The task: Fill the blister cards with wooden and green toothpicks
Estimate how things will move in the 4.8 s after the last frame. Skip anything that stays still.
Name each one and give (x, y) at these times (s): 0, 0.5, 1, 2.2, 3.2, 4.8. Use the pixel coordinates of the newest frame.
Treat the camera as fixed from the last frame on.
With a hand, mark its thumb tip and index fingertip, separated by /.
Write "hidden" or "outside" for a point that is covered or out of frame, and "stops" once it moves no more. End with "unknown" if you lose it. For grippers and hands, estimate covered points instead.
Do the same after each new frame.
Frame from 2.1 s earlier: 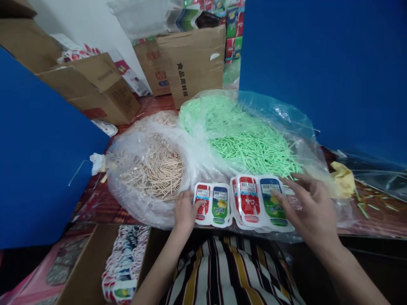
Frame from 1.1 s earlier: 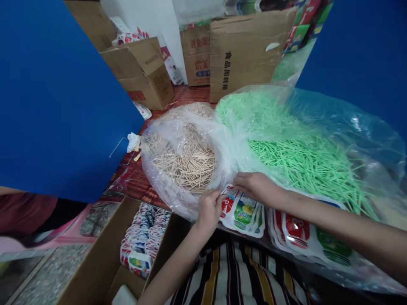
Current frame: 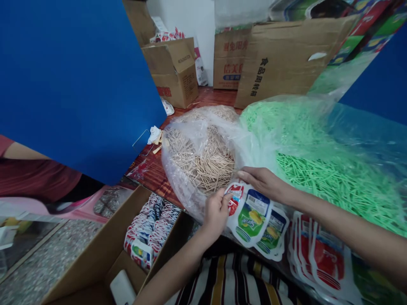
red and green soda-print pouch: (244, 210) (220, 210) (217, 204) (214, 205) (219, 204) (224, 203)
bunch of wooden toothpicks: hidden hidden (219, 162) (222, 162) hidden (226, 155)
left hand: (231, 194)/(234, 200) (209, 196)/(212, 200) (208, 194)/(210, 198) (206, 193)/(207, 198) (210, 191)/(212, 195) (214, 193)/(216, 195)
right hand: (238, 176)/(239, 183) (215, 163)/(217, 160) (220, 165)/(221, 165) (217, 167)/(219, 167) unknown

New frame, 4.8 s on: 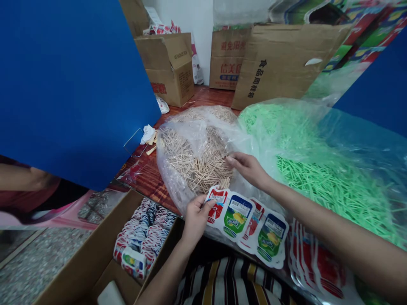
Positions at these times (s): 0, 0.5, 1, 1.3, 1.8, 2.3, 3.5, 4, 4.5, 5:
red and green soda-print pouch: (226, 212) (223, 213) (224, 213) (231, 215) (235, 217) (239, 215) (250, 213) (254, 215) (253, 216) (255, 212)
bunch of wooden toothpicks: (227, 159) (216, 162) (229, 154) (233, 179) (230, 190) hidden hidden hidden hidden hidden
left hand: (215, 200)/(216, 201) (211, 203)/(213, 202) (213, 201)/(213, 201) (220, 203)/(221, 203) (224, 204)/(223, 201) (236, 215)/(231, 210) (248, 215)/(242, 205) (253, 212)/(247, 211) (251, 209)/(243, 204) (250, 209)/(245, 205)
right hand: (227, 161)/(224, 166) (213, 165)/(213, 166) (234, 158)/(231, 150) (235, 184)/(230, 179) (233, 210)/(228, 196) (235, 203)/(230, 193) (248, 199)/(243, 197) (249, 205)/(247, 203) (250, 195)/(248, 201) (253, 190)/(256, 195)

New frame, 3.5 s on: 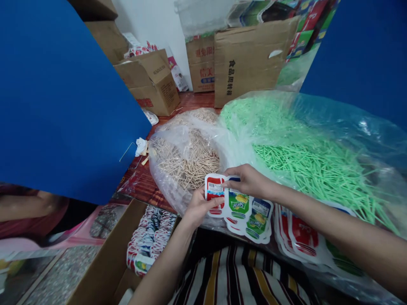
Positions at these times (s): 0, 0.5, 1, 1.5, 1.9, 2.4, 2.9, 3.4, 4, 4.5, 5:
red and green soda-print pouch: (227, 197) (231, 198) (229, 198) (231, 195) (229, 197) (224, 189) (231, 194) (237, 195) (232, 192) (236, 194) (240, 195)
left hand: (225, 198)/(222, 191) (229, 195)/(227, 196) (226, 193)/(223, 191) (226, 193)/(224, 191) (224, 192)/(222, 191) (227, 191)/(223, 186) (238, 193)/(233, 188) (244, 196)/(240, 191) (241, 194)/(234, 189) (245, 195)/(237, 190) (248, 196)/(242, 191)
right hand: (223, 185)/(220, 184) (225, 190)/(226, 189) (224, 181)/(226, 187) (225, 176)/(231, 180) (221, 180)/(229, 183) (230, 180)/(234, 184) (236, 183)/(246, 187) (278, 155)/(278, 158) (277, 158)/(275, 158) (274, 160)/(275, 162) (277, 157)/(281, 161)

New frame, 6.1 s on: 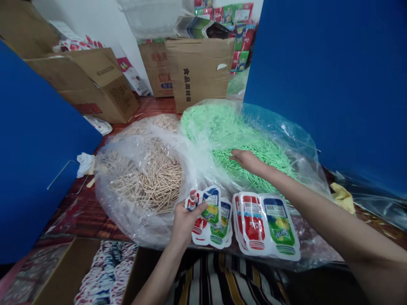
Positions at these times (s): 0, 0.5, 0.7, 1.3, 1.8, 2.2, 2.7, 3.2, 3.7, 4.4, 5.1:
red and green soda-print pouch: (202, 205) (196, 204) (197, 206) (199, 205) (195, 205) (196, 205) (204, 205) (208, 201) (215, 199) stops
bunch of green toothpicks: (232, 156) hidden hidden hidden hidden (232, 156) (236, 158) (241, 156) (249, 152) (226, 168) (225, 170)
left hand: (209, 204)/(205, 199) (203, 203)/(199, 198) (205, 204)/(201, 201) (207, 204)/(202, 200) (203, 204)/(199, 199) (203, 204)/(200, 199) (210, 203)/(206, 198) (215, 200)/(210, 193) (221, 198)/(218, 192) (221, 197)/(217, 192) (218, 193)/(214, 188)
right hand: (230, 158)/(231, 159) (230, 160)/(228, 162) (231, 157)/(229, 157) (229, 166)/(220, 161) (226, 166)/(225, 165) (227, 159)/(235, 162) (235, 156)/(235, 162) unknown

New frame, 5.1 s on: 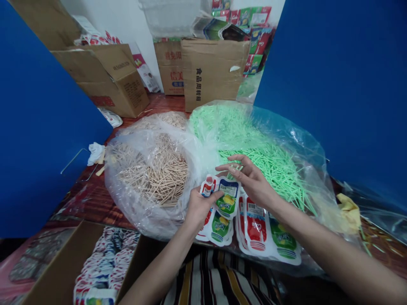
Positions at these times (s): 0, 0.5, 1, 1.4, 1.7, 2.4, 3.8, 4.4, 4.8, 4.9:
red and green soda-print pouch: (218, 195) (214, 194) (212, 196) (209, 194) (212, 193) (265, 218) (265, 225) stops
red and green soda-print pouch: (212, 224) (212, 224) (212, 224) (212, 224) (212, 224) (212, 224) (208, 216) (221, 231) (199, 234) (190, 232)
left hand: (223, 191)/(220, 186) (217, 191)/(216, 186) (214, 192)/(212, 187) (211, 194)/(210, 187) (210, 197)/(210, 189) (269, 222)/(260, 211) (199, 206)/(198, 213) (210, 219)/(210, 222) (185, 214)/(188, 222) (177, 214)/(182, 219)
right hand: (235, 167)/(228, 162) (225, 192)/(220, 177) (223, 192)/(220, 181) (219, 201)/(218, 171) (220, 199)/(218, 187) (284, 222)/(292, 187) (299, 200)/(300, 196) (235, 222)/(224, 206) (189, 211)/(196, 215) (179, 202)/(185, 208)

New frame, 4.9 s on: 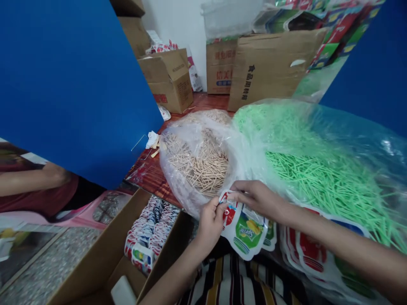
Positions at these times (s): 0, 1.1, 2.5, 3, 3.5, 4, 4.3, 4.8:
red and green soda-print pouch: (238, 222) (212, 210) (210, 210) (205, 207) (206, 205) (206, 204) (210, 203) (213, 199)
bunch of wooden toothpicks: hidden hidden hidden (209, 164) (209, 165) (215, 154) (217, 155) (213, 157)
left hand: (225, 202)/(228, 209) (200, 198)/(202, 202) (197, 197)/(199, 203) (193, 196)/(196, 200) (194, 195)/(197, 198) (195, 193)/(197, 197) (198, 191)/(200, 194) (203, 188)/(205, 191)
right hand: (231, 191)/(233, 199) (209, 170)/(212, 168) (209, 172)/(210, 171) (207, 166)/(211, 168) (206, 169)/(212, 170) (211, 152)/(208, 159) stops

